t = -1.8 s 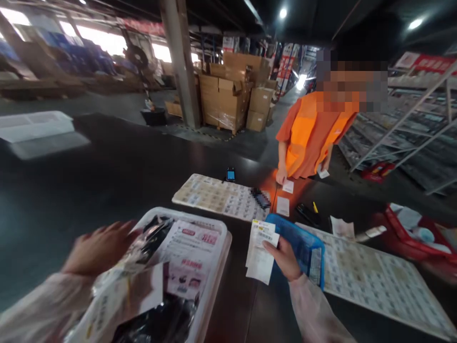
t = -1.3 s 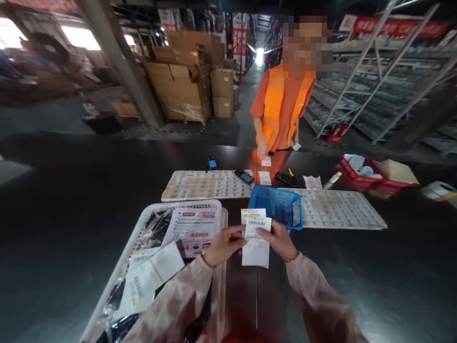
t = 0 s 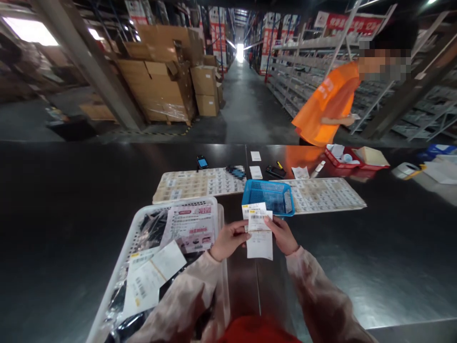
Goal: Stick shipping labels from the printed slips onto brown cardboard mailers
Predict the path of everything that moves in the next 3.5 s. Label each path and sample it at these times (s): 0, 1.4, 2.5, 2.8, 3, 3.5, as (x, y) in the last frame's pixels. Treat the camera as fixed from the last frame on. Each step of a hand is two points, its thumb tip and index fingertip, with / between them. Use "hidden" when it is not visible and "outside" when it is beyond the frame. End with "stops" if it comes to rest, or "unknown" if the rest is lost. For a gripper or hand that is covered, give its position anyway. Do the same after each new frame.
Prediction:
white barcode slip bundle: (251, 213) (251, 219) (254, 222) stops
white barcode slip bundle: (260, 235) (275, 225) (287, 224) (288, 224) (287, 224) (271, 227)
left hand: (253, 235)/(254, 223) (243, 226)/(247, 218) (245, 232)/(248, 219) stops
right hand: (264, 218)/(258, 218) (276, 231)/(275, 228) (288, 228)/(288, 227) (289, 230)/(288, 228) (289, 230)/(289, 228) (274, 230)/(272, 229)

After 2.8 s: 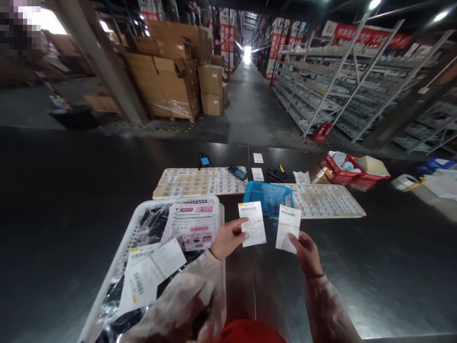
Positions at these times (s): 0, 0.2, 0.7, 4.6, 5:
white barcode slip bundle: (252, 224) (252, 224) (250, 227) (247, 162) (247, 162)
white barcode slip bundle: (288, 229) (288, 229) (272, 230) hidden hidden
white barcode slip bundle with rubber band: (258, 158) (258, 158) (258, 158) hidden (284, 164)
right hand: (290, 234)/(289, 232) (290, 234)/(289, 232) (275, 234)/(273, 232) unknown

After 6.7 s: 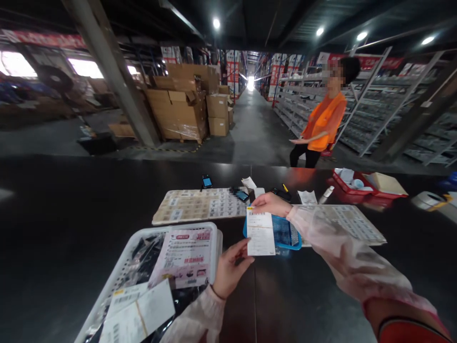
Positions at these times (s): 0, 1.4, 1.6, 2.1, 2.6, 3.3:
white barcode slip bundle with rubber band: (260, 232) (250, 251) (251, 244) (260, 240) (257, 237) (256, 237)
left hand: (252, 257)/(249, 239) (230, 235)/(230, 247) (236, 242)/(240, 243) (248, 258)/(256, 258) (246, 255)/(252, 254) (246, 255)/(252, 254)
right hand: (250, 214)/(250, 208) (262, 234)/(254, 262) (264, 227)/(252, 242) (269, 228)/(267, 217) (263, 228)/(260, 220) (261, 236)/(256, 226)

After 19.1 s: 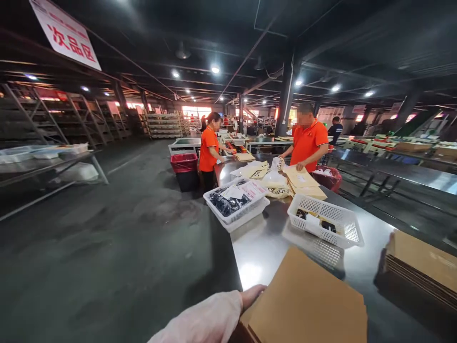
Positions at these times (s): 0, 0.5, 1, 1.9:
rubber-banded stack of shipping labels: (234, 192) (234, 192) (235, 193) (248, 221)
left hand: (274, 299)/(274, 310) (246, 217)/(248, 221) (232, 195)/(233, 198) (248, 220)/(247, 223)

